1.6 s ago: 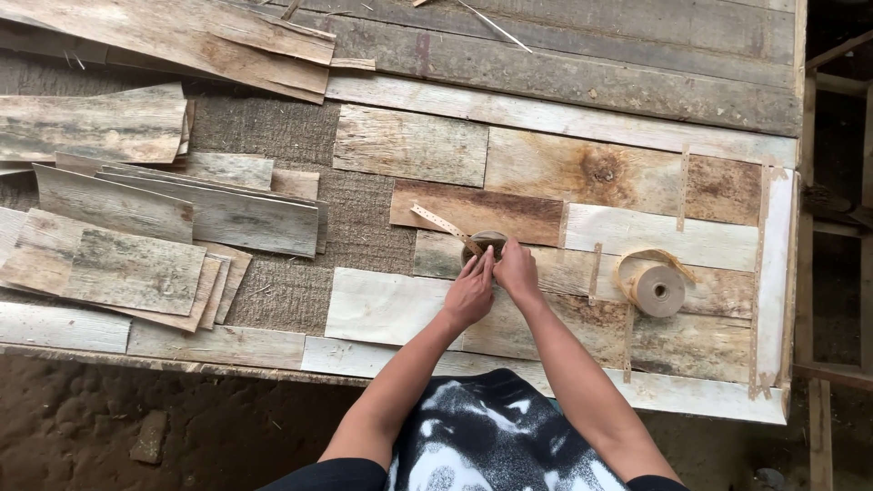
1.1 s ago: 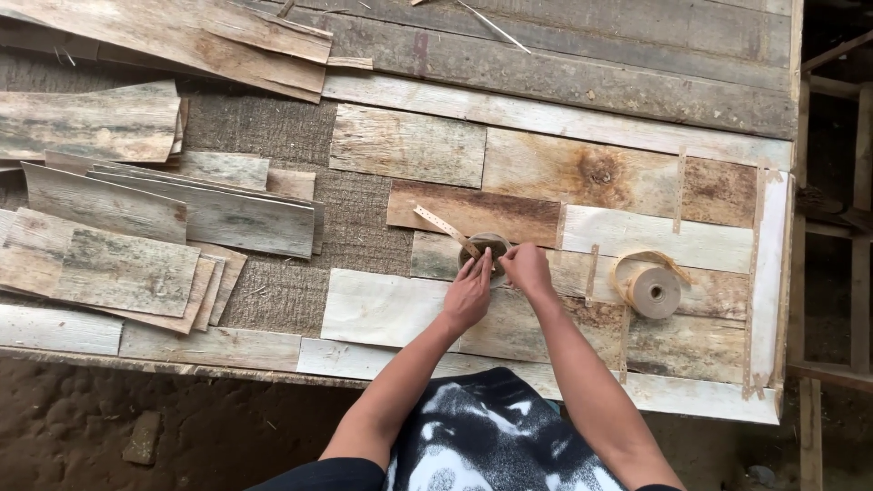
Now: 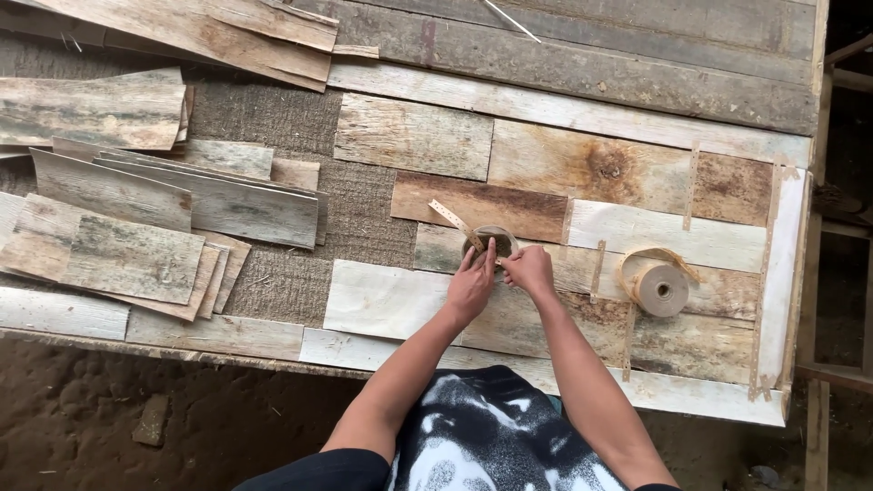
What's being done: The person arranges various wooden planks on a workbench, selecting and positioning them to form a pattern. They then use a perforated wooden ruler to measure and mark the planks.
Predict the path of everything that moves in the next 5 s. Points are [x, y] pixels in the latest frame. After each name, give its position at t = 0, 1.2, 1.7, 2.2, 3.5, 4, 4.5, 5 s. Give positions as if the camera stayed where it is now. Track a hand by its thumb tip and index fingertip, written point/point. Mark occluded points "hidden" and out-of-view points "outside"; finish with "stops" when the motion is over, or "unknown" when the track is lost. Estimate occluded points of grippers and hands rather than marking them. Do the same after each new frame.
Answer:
perforated tan tape strip: [467, 232] [508, 263] [534, 259] [549, 221] [502, 205] [495, 177] [490, 154] [490, 150]
left hand: [484, 280]/[492, 242] [481, 278]/[487, 241] [480, 284]/[489, 242] [489, 234]/[506, 241] [436, 216]/[427, 205] [443, 220]/[430, 206] [467, 217]/[451, 204] [479, 211]/[469, 205]
right hand: [502, 264]/[504, 268] [537, 272]/[538, 276] [575, 264]/[576, 266] [589, 239]/[588, 239] [571, 200]/[574, 197] [551, 142]/[553, 140] [515, 91]/[515, 93] [500, 95]/[502, 97]

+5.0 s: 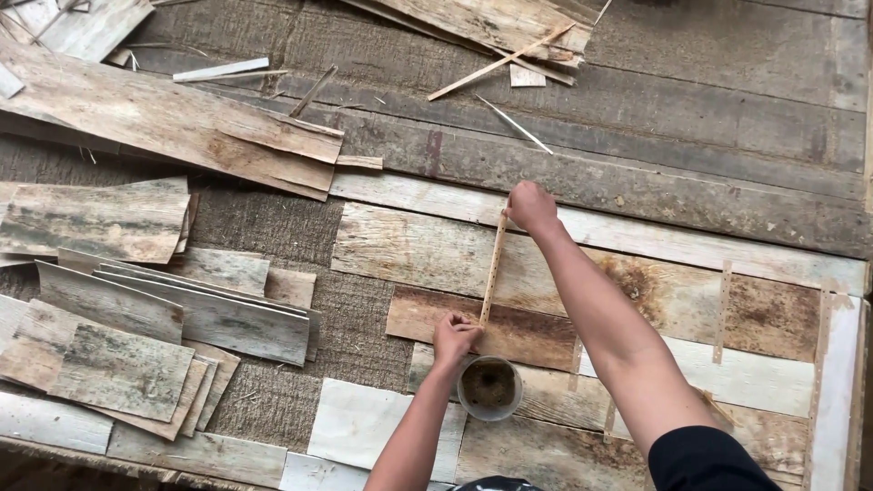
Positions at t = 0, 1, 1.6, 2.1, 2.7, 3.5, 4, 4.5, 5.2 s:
left hand: [478, 335]/[468, 326] [484, 332]/[470, 326] [485, 333]/[470, 327] [484, 334]/[468, 327] [484, 332]/[469, 326] [475, 256]/[492, 240] [482, 234]/[500, 223] [496, 229]/[497, 230] [496, 244]/[500, 225]
right hand: [506, 210]/[510, 211] [507, 208]/[512, 213] [505, 216]/[507, 214] [502, 291]/[504, 292] [485, 332]/[485, 329] [482, 331]/[482, 329] [484, 324]/[482, 325] stops

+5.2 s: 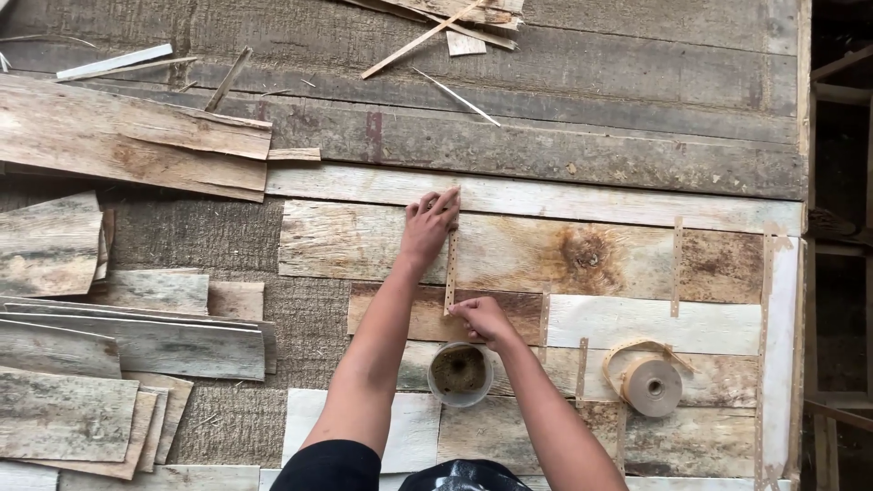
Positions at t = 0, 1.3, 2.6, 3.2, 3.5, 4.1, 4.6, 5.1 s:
left hand: [455, 226]/[458, 206] [454, 234]/[460, 208] [436, 263]/[460, 241] [428, 277]/[457, 257] [430, 284]/[456, 268] [432, 297]/[455, 279] [434, 305]/[457, 285] [430, 316]/[456, 295]

